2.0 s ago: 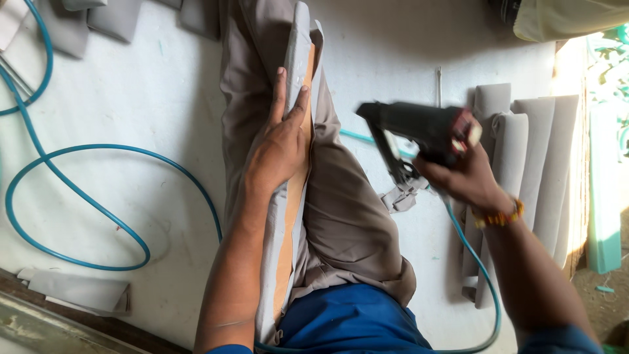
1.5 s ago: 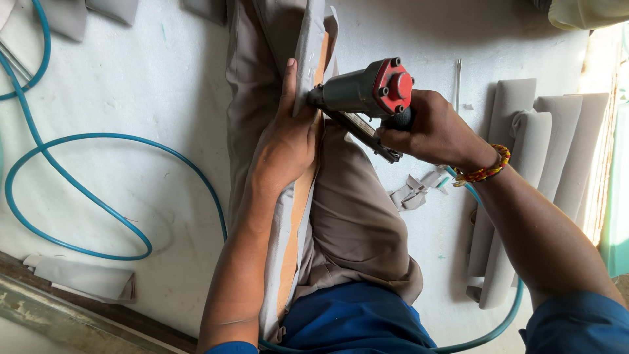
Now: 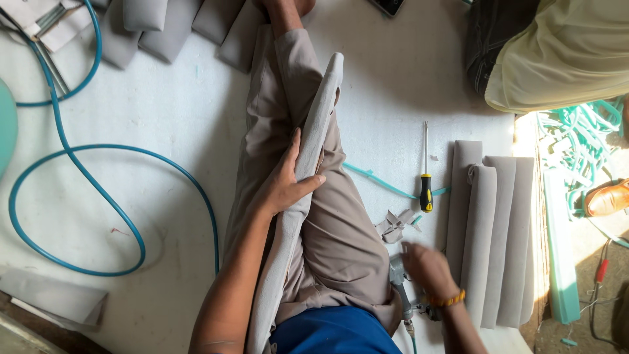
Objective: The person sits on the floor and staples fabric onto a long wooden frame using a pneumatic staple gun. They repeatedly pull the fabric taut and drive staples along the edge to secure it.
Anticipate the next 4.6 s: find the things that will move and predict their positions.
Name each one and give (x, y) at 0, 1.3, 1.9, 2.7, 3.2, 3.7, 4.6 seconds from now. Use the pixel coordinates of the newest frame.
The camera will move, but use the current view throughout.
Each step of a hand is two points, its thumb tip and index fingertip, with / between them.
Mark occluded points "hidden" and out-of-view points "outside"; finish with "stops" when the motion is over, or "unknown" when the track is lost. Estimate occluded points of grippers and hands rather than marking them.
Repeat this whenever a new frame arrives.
left hand: (323, 180)/(296, 129) (314, 176)/(300, 123) (290, 154)/(289, 129) (289, 145)/(297, 122) (298, 150)/(299, 122) (289, 138)/(300, 115) (309, 175)/(294, 133)
right hand: (403, 253)/(403, 244) (320, 144)/(316, 149) (319, 135)/(317, 146) (323, 126)/(319, 140) stops

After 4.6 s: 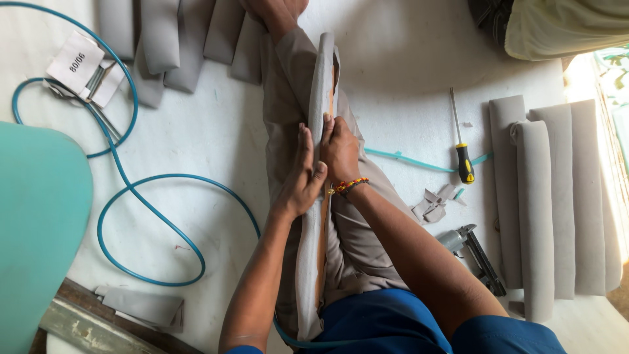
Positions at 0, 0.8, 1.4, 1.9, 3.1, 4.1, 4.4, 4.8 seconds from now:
long wooden board wrapped in grey fabric: (316, 185) (316, 182) (317, 180) (324, 172) (326, 175) stops
pneumatic staple gun with red cap: (466, 252) (466, 252) (466, 252) (465, 243) (377, 111) (438, 234) (455, 237) (455, 237)
left hand: (323, 164)/(304, 127) (320, 129)/(318, 99) (318, 137)/(318, 105) (323, 132)/(322, 100) (325, 137)/(320, 101) (304, 161)/(307, 137) (311, 166)/(310, 141) (311, 166)/(308, 140)
right hand: (327, 116)/(329, 130) (327, 113)/(329, 125) (428, 194)/(440, 200) (450, 264)/(467, 258) (385, 136)/(380, 120) (436, 223)/(439, 218) (358, 155)/(351, 150) (333, 142)/(327, 153)

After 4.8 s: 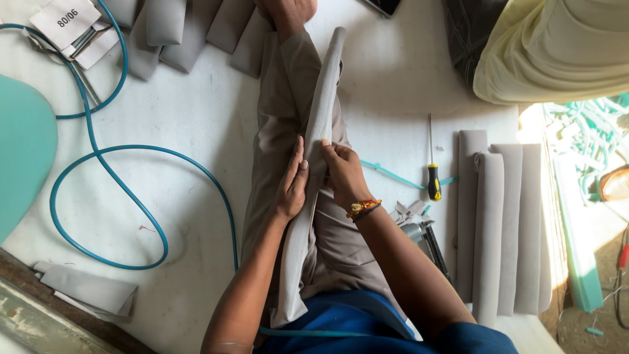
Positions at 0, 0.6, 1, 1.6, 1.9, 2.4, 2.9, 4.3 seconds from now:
pneumatic staple gun with red cap: (423, 241) (423, 241) (423, 241) (423, 241) (423, 241) (423, 241) (424, 242) (359, 138)
left hand: (301, 162)/(299, 139) (297, 150)/(297, 126) (307, 150)/(300, 122) (310, 141)/(305, 112) (313, 136)/(308, 105) (320, 141)/(322, 113) (310, 145)/(313, 113) (311, 148)/(309, 110)
right hand: (325, 143)/(317, 153) (326, 132)/(324, 142) (327, 134)/(324, 145) (327, 136)/(325, 148) (327, 136)/(325, 147) (322, 136)/(321, 148) (408, 233)/(421, 233) (366, 165)/(368, 155)

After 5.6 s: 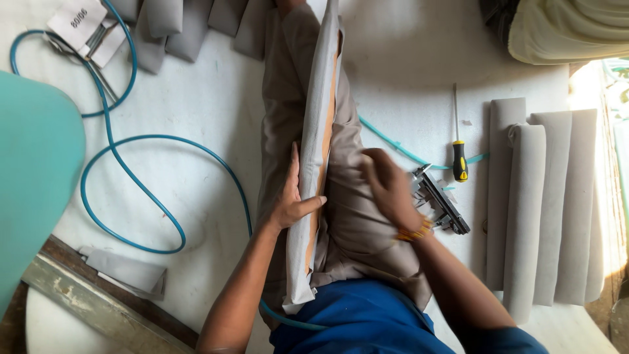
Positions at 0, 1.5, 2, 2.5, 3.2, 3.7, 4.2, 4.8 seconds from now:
pneumatic staple gun with red cap: (432, 199) (432, 199) (432, 199) (432, 199) (427, 199) (447, 173) (371, 144) (369, 156)
left hand: (321, 200)/(294, 143) (313, 195)/(294, 135) (317, 193)/(300, 128) (308, 186)/(317, 135) (319, 186)/(311, 131) (329, 190)/(313, 131) (332, 194)/(314, 135) (331, 195)/(314, 136)
right hand: (365, 165)/(361, 157) (326, 137)/(326, 149) (327, 139)/(328, 150) (321, 139)/(323, 150) (420, 227)/(421, 214) (447, 196)/(448, 171) (382, 169)/(383, 159) (384, 182)/(386, 170)

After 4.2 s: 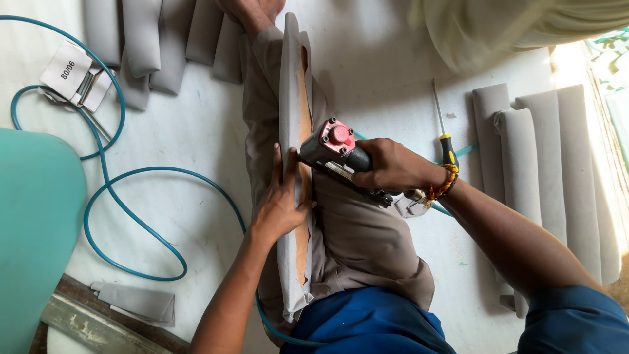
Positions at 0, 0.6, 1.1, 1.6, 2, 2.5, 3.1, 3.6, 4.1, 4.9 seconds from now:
long wooden board wrapped in grey fabric: (296, 167) (297, 167) (298, 168) (297, 165) (298, 167) (296, 169) (298, 168) (301, 168) (303, 169) (309, 162)
pneumatic staple gun with red cap: (339, 155) (340, 167) (369, 160) (429, 174) (399, 172) (335, 172) (348, 166) (340, 181) (415, 129) (415, 141)
left hand: (314, 204)/(289, 148) (314, 205)/(289, 149) (320, 198)/(288, 148) (309, 207)/(278, 164) (305, 202)/(279, 164) (304, 201)/(300, 171) (303, 202)/(307, 175) (307, 204)/(315, 190) (326, 221)/(287, 177) (333, 223)/(294, 182)
right hand: (356, 177)/(358, 165) (360, 190)/(363, 176) (379, 187)/(383, 155) (423, 193)/(436, 176) (402, 197)/(403, 164) (350, 199)/(352, 187) (362, 194)/(364, 182) (362, 205)/(358, 188) (411, 156)/(425, 132) (324, 212)/(310, 192)

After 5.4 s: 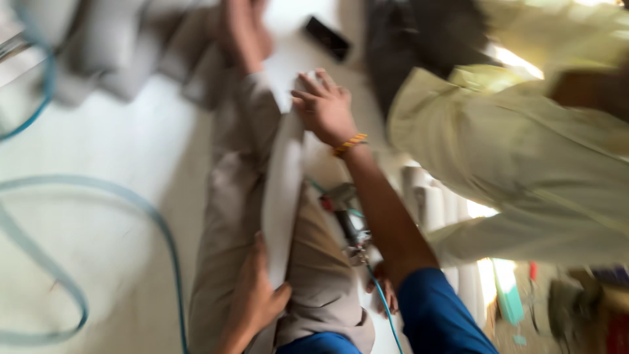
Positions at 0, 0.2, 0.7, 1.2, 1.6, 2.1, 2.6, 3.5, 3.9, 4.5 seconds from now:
long wooden board wrapped in grey fabric: (281, 206) (273, 199) (278, 203) (279, 207) (259, 210) (256, 232) (255, 249) (253, 237) stops
left hand: (285, 282)/(256, 234) (278, 281)/(249, 232) (283, 278)/(253, 232) (277, 275)/(269, 222) (270, 286)/(259, 232) (260, 282)/(257, 239) (234, 271)/(245, 240) (254, 288)/(239, 250) (263, 295)/(248, 243) (261, 298)/(255, 247)
right hand: (297, 104)/(293, 93) (279, 142)/(276, 126) (281, 212)/(271, 194) (293, 181)/(307, 153) (262, 183)/(270, 153) (254, 188)/(266, 170) (267, 295)/(271, 254) (272, 307)/(263, 257) (270, 306)/(261, 256) (336, 226)/(347, 212)

